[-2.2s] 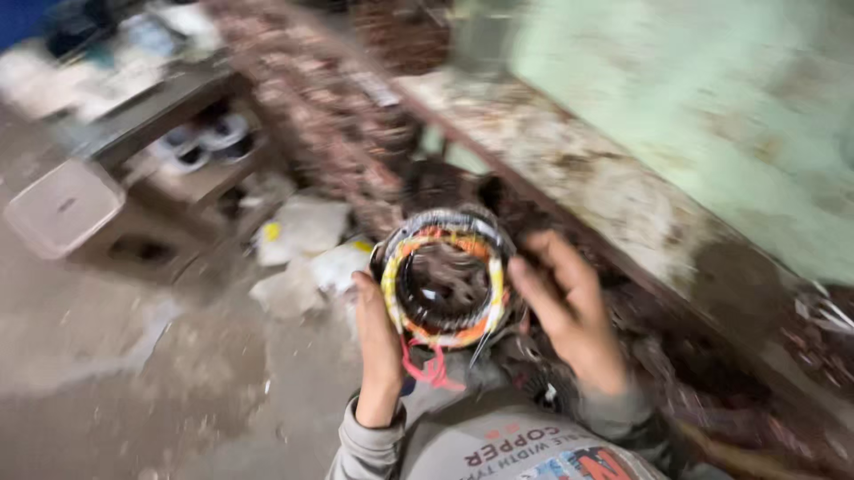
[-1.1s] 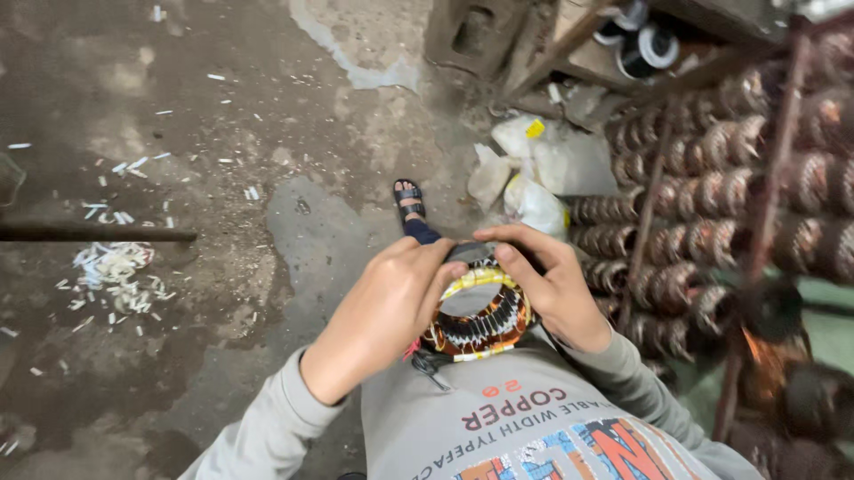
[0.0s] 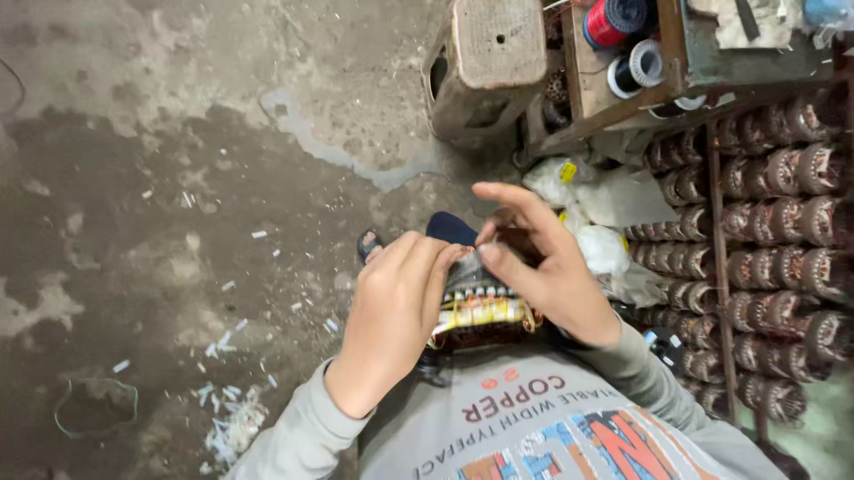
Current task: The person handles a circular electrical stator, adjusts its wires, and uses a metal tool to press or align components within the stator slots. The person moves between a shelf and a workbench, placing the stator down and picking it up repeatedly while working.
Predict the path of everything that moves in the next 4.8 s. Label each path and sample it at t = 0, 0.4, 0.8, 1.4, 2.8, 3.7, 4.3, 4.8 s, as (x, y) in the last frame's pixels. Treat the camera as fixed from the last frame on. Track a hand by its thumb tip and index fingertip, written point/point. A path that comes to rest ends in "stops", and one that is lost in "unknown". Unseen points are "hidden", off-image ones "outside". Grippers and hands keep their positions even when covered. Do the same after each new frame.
wound stator with red leads and metal clamp: (478, 300) (415, 196) (405, 54) outside outside outside outside outside
left hand: (450, 260)/(451, 249) (379, 141)/(381, 129) (352, 15)/(356, 19) outside outside outside outside outside
right hand: (488, 257)/(486, 198) (436, 139)/(436, 99) outside outside outside outside outside outside

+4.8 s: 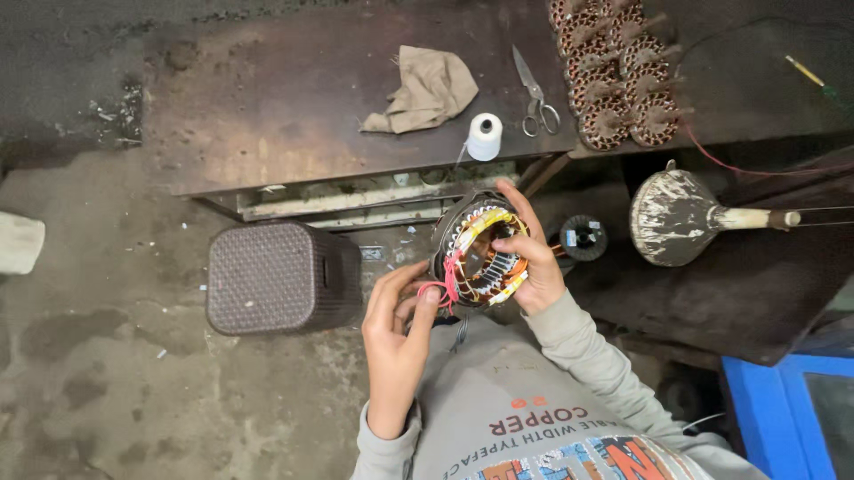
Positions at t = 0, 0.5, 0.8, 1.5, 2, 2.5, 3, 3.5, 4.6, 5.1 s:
wound stator with red leads and metal clamp: (483, 251) (395, 191) (347, 160) (324, 126) (330, 135) stops
beige cloth rag: (427, 91) (427, 91) (427, 91) (427, 74) (280, 137) (382, 193) (442, 263) (520, 276) hidden hidden
left hand: (432, 291)/(423, 266) (361, 238)/(353, 218) (331, 197)/(326, 196) (308, 135)/(300, 129) (294, 209)/(289, 205) (269, 270)/(267, 265) (309, 265)/(309, 259) (490, 250)/(498, 226) unknown
right hand: (502, 249)/(497, 185) (398, 175)/(414, 138) (340, 135)/(350, 108) (386, 108)/(413, 64) (309, 109)/(296, 114) (377, 190)/(380, 191) (447, 276)/(433, 257) (519, 274)/(535, 276) (636, 243)/(626, 231) outside

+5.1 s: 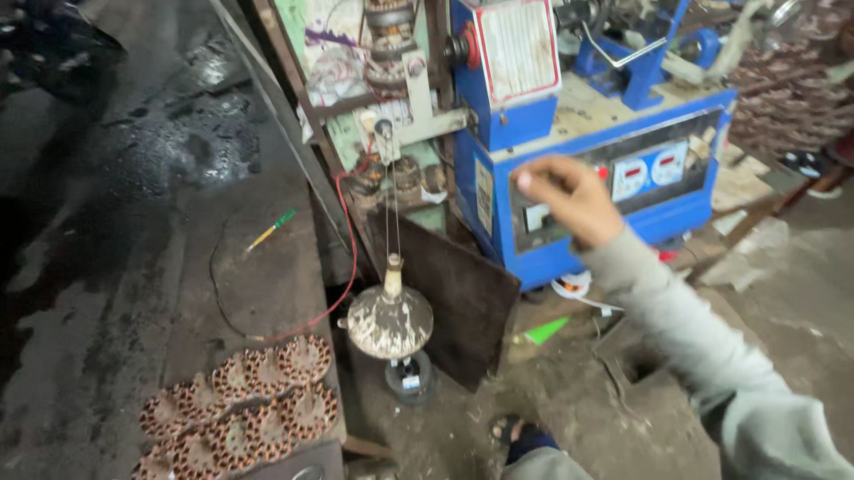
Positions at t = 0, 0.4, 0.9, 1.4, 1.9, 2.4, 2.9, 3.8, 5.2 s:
small steel wrench: hidden hidden hidden hidden hidden hidden (701, 195) outside outside
right hand: (525, 183)/(519, 178) (568, 108)/(566, 104) (835, 341)/(821, 344) (824, 294)/(807, 303) (685, 200)/(687, 193) (664, 198)/(663, 195) (712, 205)/(715, 207) (599, 467)/outside outside

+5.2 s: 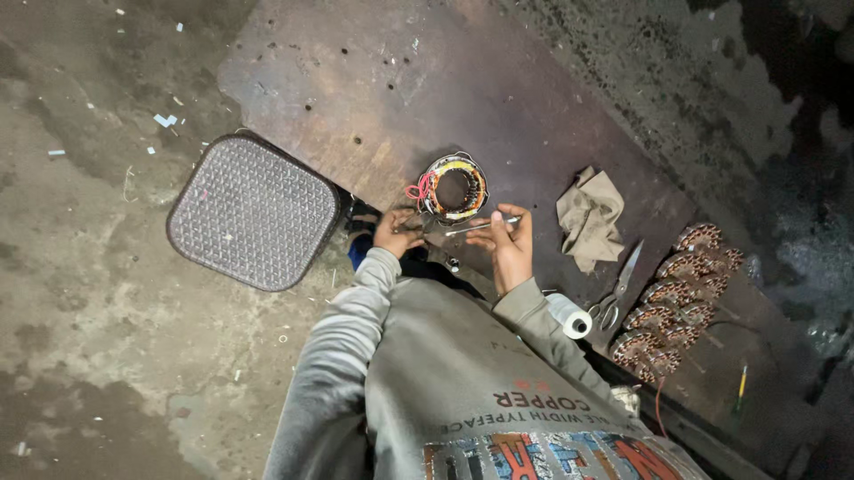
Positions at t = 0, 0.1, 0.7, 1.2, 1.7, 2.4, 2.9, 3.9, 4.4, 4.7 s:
wound stator with red leads and metal clamp: (452, 188) (452, 188) (451, 193) (457, 205) (457, 205) (457, 205) (454, 208) (454, 211) (455, 196) (455, 200)
small steel wrench: (483, 225) (489, 231) (503, 310) (462, 303) (454, 282) (426, 283) (443, 271) (434, 267) (416, 259) (429, 250)
left hand: (425, 228)/(415, 200) (414, 216)/(410, 190) (445, 186)/(437, 165) (414, 153)/(401, 145) (423, 142)/(420, 133) (414, 199)/(429, 189) (408, 230)/(409, 216) (470, 220)/(488, 214) (473, 161)/(470, 164) (471, 164)/(468, 164)
right hand: (498, 215)/(500, 207) (503, 220)/(505, 213) (522, 310)/(523, 305) (473, 307)/(476, 301) (460, 290)/(465, 286) (428, 295)/(437, 298) (450, 276)/(453, 279) (436, 276)/(437, 280) (443, 253)/(450, 256) (444, 239)/(454, 242)

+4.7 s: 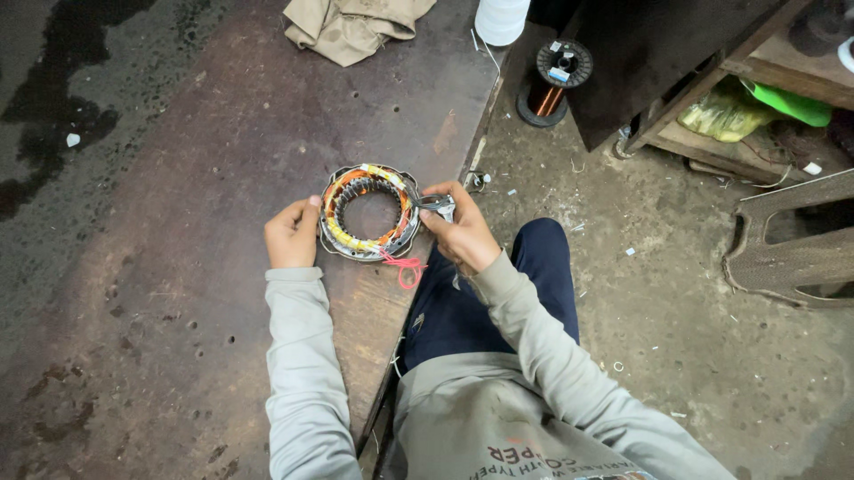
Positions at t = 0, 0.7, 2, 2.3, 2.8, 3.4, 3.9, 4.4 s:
small steel wrench: (447, 233) (478, 258) (470, 218) (461, 235) (468, 222) (447, 215) (439, 214) (459, 239)
right hand: (424, 216)/(427, 198) (466, 215)/(464, 213) (491, 204)/(496, 205) (483, 232)/(476, 232) (484, 215)/(492, 211) (448, 203)/(460, 202) (440, 201)/(452, 200) (477, 234)/(475, 241)

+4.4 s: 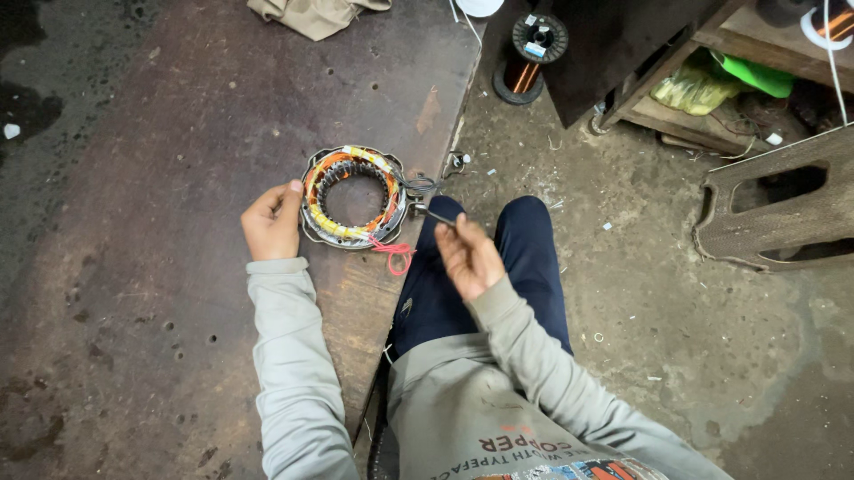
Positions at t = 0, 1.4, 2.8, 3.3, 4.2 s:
small steel wrench: (447, 221) (448, 214) (484, 261) (475, 255) (461, 203)
left hand: (296, 186)/(301, 186) (297, 181)/(302, 187) (441, 383)/(444, 367) (415, 253)/(430, 190) (409, 216)/(412, 184)
right hand: (465, 215)/(463, 223) (468, 214)/(467, 219) (481, 249)/(475, 233) (471, 251)/(469, 217) (479, 195)/(485, 180)

